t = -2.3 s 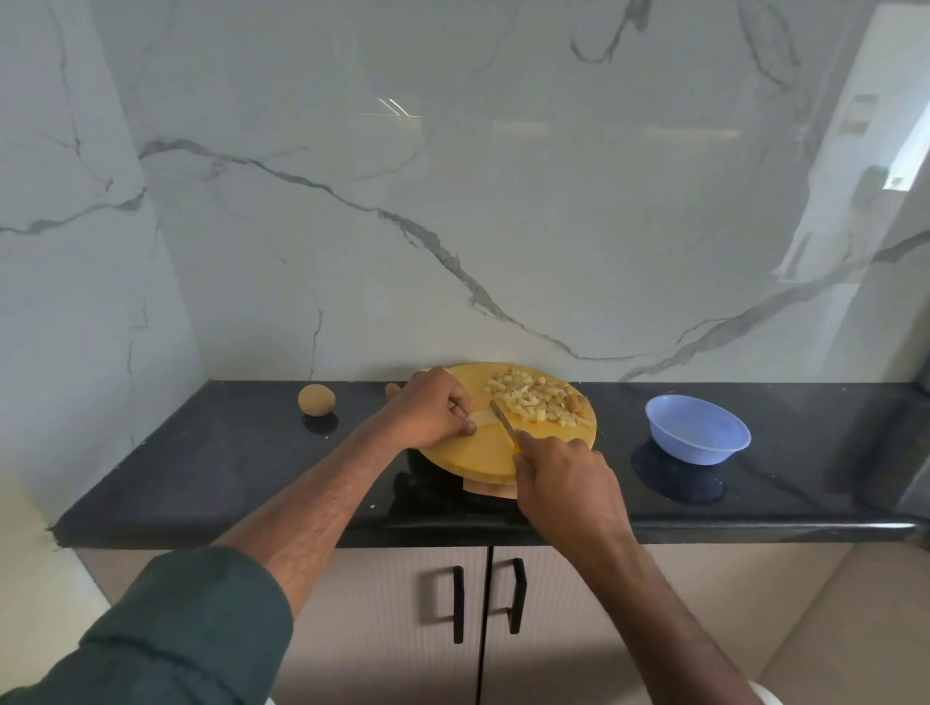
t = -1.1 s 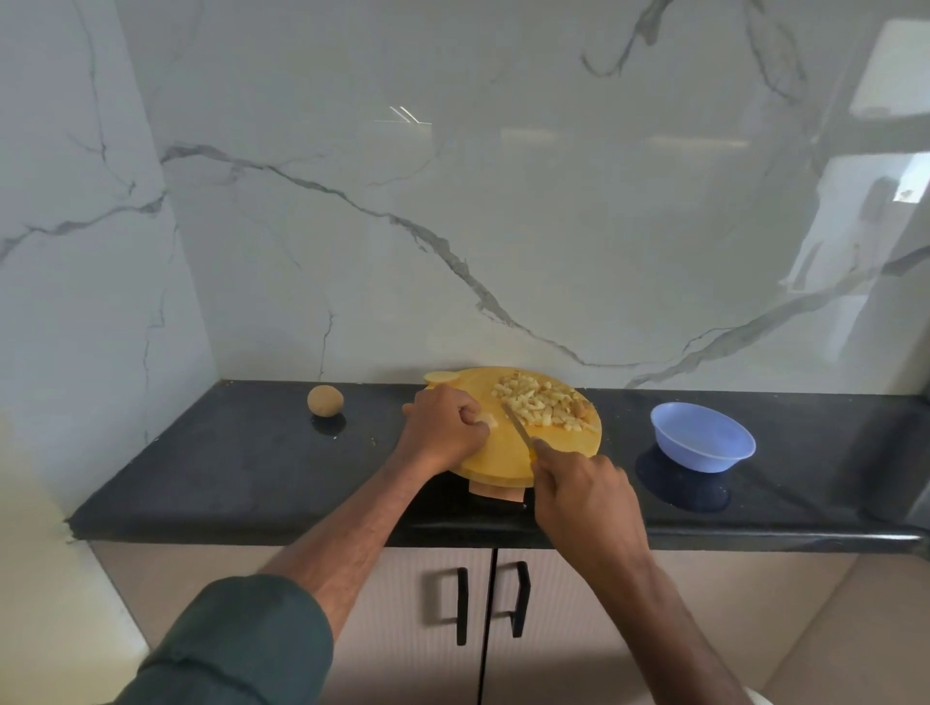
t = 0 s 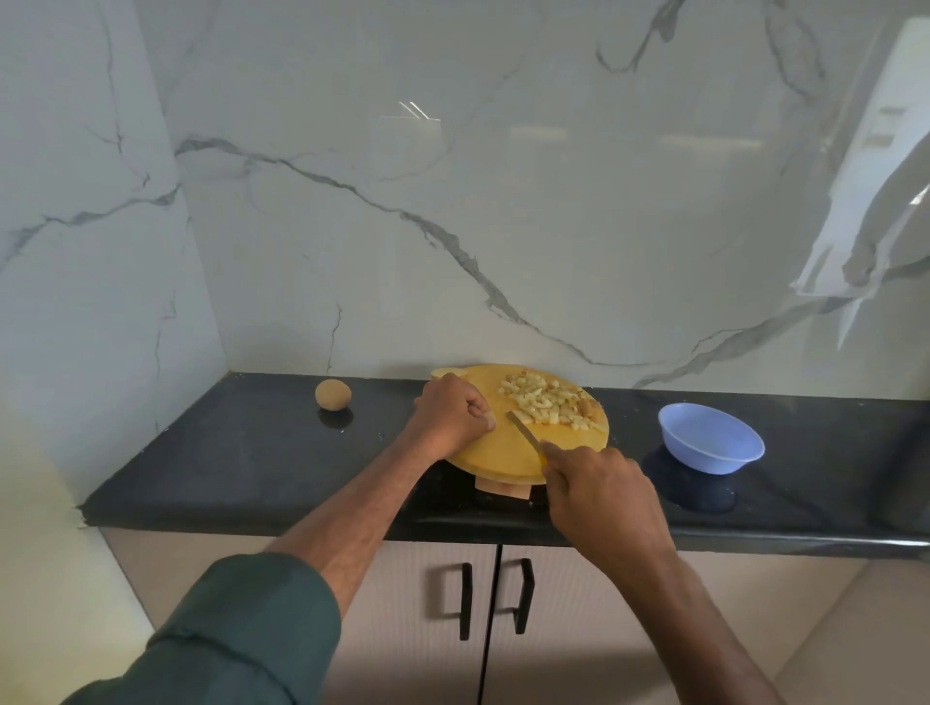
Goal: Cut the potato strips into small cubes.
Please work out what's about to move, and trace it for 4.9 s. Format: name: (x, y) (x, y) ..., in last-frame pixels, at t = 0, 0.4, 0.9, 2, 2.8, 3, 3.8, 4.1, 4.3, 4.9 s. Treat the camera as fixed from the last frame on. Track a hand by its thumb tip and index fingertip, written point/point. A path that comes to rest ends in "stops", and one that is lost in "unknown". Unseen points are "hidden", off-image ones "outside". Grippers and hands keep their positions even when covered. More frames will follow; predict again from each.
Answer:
small knife with yellow handle: (536, 445) (513, 422) (500, 423) (532, 431) (529, 422) (525, 429) (493, 424) (489, 424) (489, 427) (513, 433)
bunch of pale potato strips: (490, 419) (490, 417) (488, 415) (466, 402) (473, 399) (480, 409) (475, 416) stops
left hand: (491, 424)/(488, 422) (495, 424)/(491, 422) (482, 419)/(486, 423) (472, 395)/(472, 391) (476, 407)/(479, 383) (475, 405)/(489, 389) (481, 411)/(468, 413) (479, 410)/(464, 414) (482, 411)/(468, 417) (477, 419)/(470, 409)
right hand: (545, 453)/(535, 428) (518, 430)/(509, 418) (504, 429)/(498, 423) (543, 438)/(532, 413) (534, 434)/(526, 415) (534, 437)/(526, 417) (500, 431)/(493, 418) (498, 438)/(490, 428) (496, 444)/(489, 435) (521, 445)/(512, 439)

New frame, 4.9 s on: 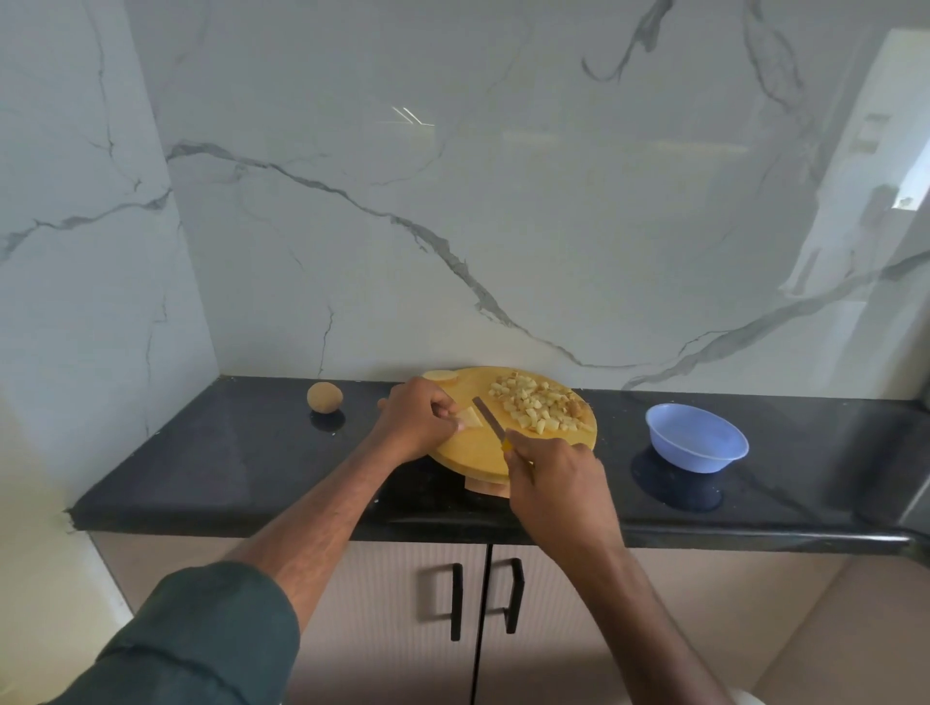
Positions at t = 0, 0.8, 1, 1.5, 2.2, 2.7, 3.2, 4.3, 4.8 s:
small knife with yellow handle: (501, 433) (477, 436) (489, 453) (475, 423) (474, 444) (530, 435) (510, 437) (493, 434) (500, 426)
bunch of pale potato strips: (466, 419) (469, 418) (471, 416) (462, 420) (470, 419) (489, 416) (473, 421) stops
left hand: (467, 421)/(461, 411) (471, 424)/(469, 416) (470, 423)/(468, 417) (458, 420)/(460, 418) (464, 420)/(465, 416) (499, 413)/(461, 430) (472, 418)/(465, 405) (476, 409)/(470, 414) (470, 419)/(465, 411)
right hand: (510, 445)/(501, 439) (480, 444)/(477, 444) (500, 465)/(491, 455) (483, 428)/(474, 422) (478, 454)/(475, 454) (541, 447)/(531, 441) (518, 446)/(512, 435) (508, 444)/(497, 438) (508, 432)/(499, 427)

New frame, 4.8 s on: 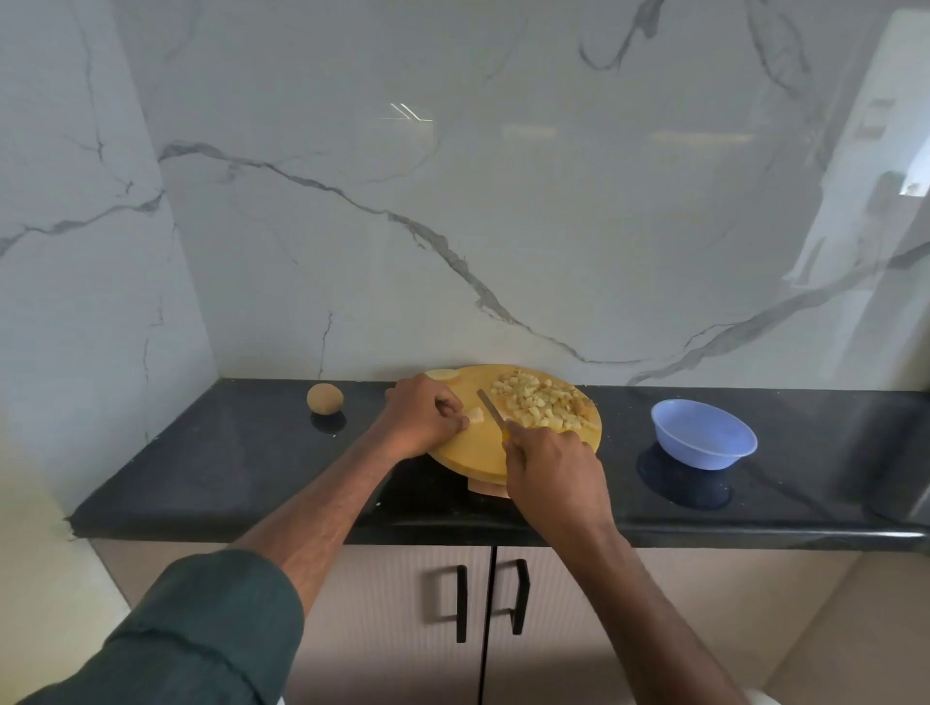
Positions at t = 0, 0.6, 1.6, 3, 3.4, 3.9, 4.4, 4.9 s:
small knife with yellow handle: (503, 426) (489, 425) (504, 427) (515, 436) (498, 430) (523, 420) (519, 394) (531, 390)
left hand: (472, 419)/(468, 411) (479, 419)/(478, 414) (464, 408)/(467, 412) (483, 405)/(486, 404) (450, 391)/(460, 396) (450, 395)/(461, 398) (452, 394)/(456, 387) (435, 368)/(424, 360)
right hand: (511, 432)/(502, 427) (491, 428)/(490, 437) (514, 436)/(506, 435) (524, 448)/(519, 434) (514, 441)/(503, 420) (533, 426)/(526, 410) (535, 411)/(530, 385) (544, 411)/(548, 378)

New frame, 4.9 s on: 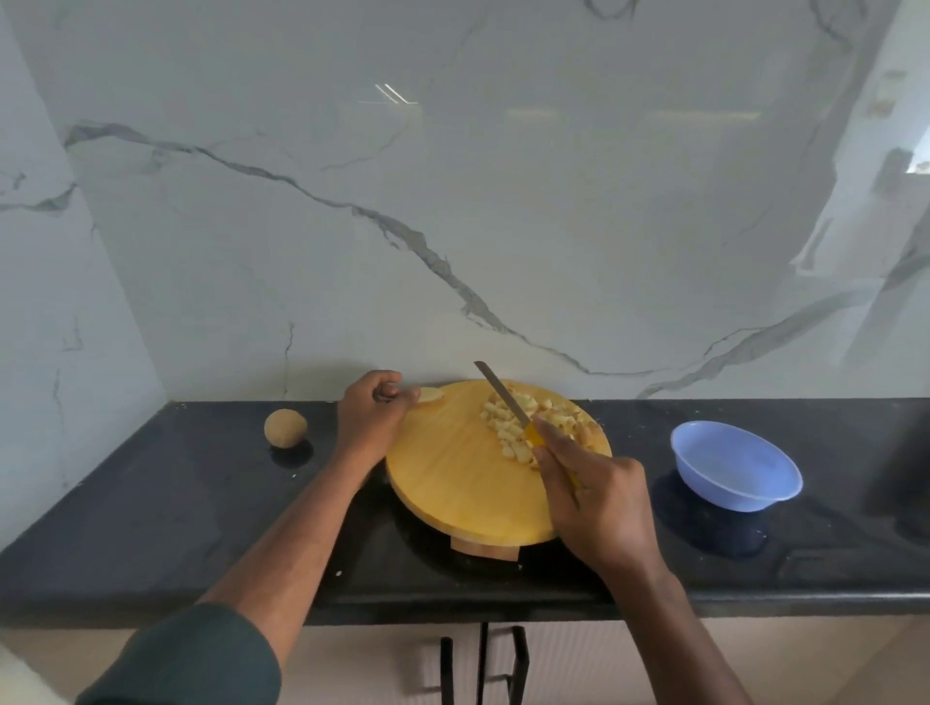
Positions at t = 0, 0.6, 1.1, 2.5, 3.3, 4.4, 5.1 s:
small knife with yellow handle: (526, 423) (525, 423) (526, 423) (526, 423) (524, 426) (469, 459) (476, 490)
round potato slice: (424, 394) (420, 391) (456, 431) (456, 442) (456, 444) (440, 445) (445, 449)
left hand: (414, 388)/(402, 378) (418, 394)/(418, 382) (447, 433)/(462, 414) (460, 451)/(453, 428) (456, 447)/(449, 414) (453, 460)/(448, 411) (454, 461)/(469, 437)
right hand: (542, 450)/(547, 408) (541, 455)/(546, 412) (544, 454)/(545, 414) (542, 450)/(541, 415) (540, 456)/(542, 421) (476, 468)/(472, 454) (485, 507)/(478, 490)

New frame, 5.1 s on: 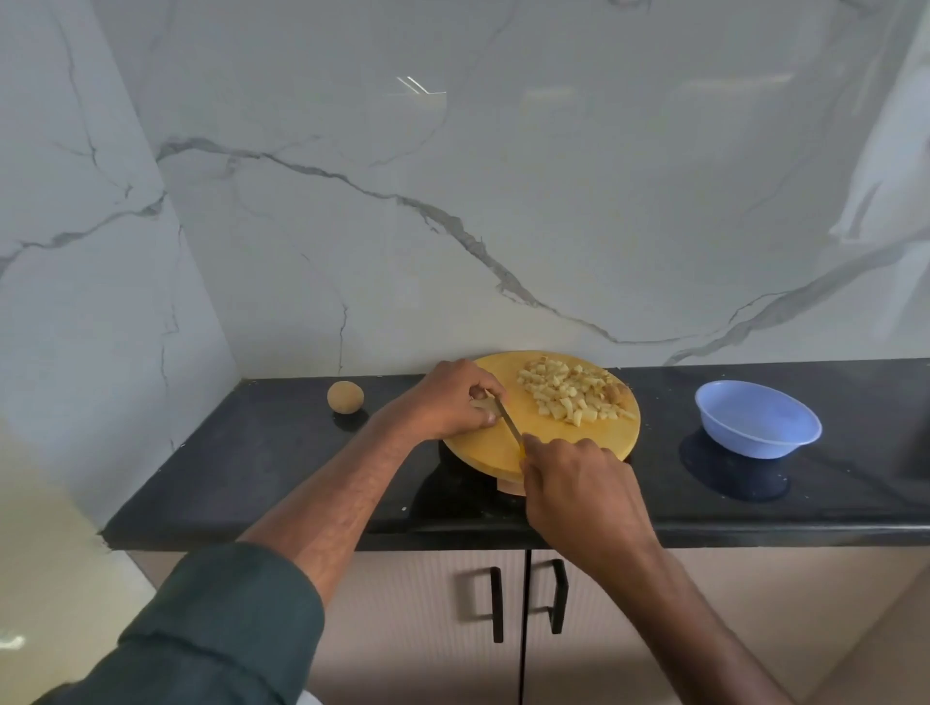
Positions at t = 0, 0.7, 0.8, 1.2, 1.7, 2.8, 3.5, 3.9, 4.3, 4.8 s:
small knife with yellow handle: (517, 438) (505, 415) (504, 415) (503, 421) (545, 425) (495, 420) (535, 431) (491, 418) (491, 425) (532, 446)
left hand: (495, 418)/(508, 398) (491, 422)/(480, 381) (492, 422)/(483, 379) (490, 421)/(499, 399) (490, 421)/(484, 380) (487, 423)/(480, 395) (487, 426)/(474, 386) (485, 424)/(469, 390) (484, 422)/(477, 396) (481, 422)/(473, 385)
right hand: (526, 449)/(519, 439) (509, 419)/(504, 414) (509, 421)/(504, 416) (509, 429)/(502, 427) (559, 437)/(545, 430) (500, 430)/(494, 420) (545, 444)/(535, 450) (493, 422)/(489, 425) (493, 431)/(489, 425) (546, 451)/(531, 453)

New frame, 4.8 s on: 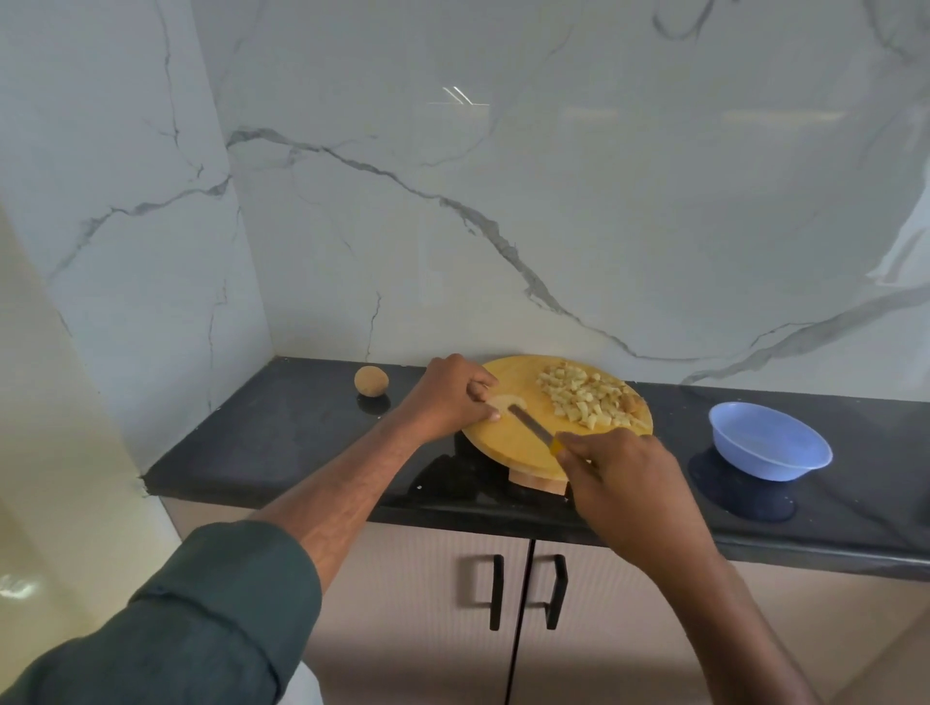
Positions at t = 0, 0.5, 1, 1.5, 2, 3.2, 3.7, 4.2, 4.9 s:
small knife with yellow handle: (548, 439) (509, 415) (506, 419) (537, 436) (505, 415) (576, 434) (550, 427) (545, 424) (543, 421)
left hand: (500, 416)/(494, 380) (498, 414)/(486, 385) (498, 413)/(490, 389) (495, 410)/(487, 389) (490, 409)/(484, 387) (493, 410)/(520, 380) (515, 417)/(533, 392) (499, 423)/(524, 391) (474, 422)/(495, 412)
right hand: (561, 444)/(546, 446) (512, 418)/(507, 424) (507, 424)/(506, 422) (548, 444)/(536, 432) (510, 418)/(504, 420) (585, 444)/(576, 426) (557, 441)/(553, 448) (545, 441)/(544, 441) (544, 438)/(543, 429)

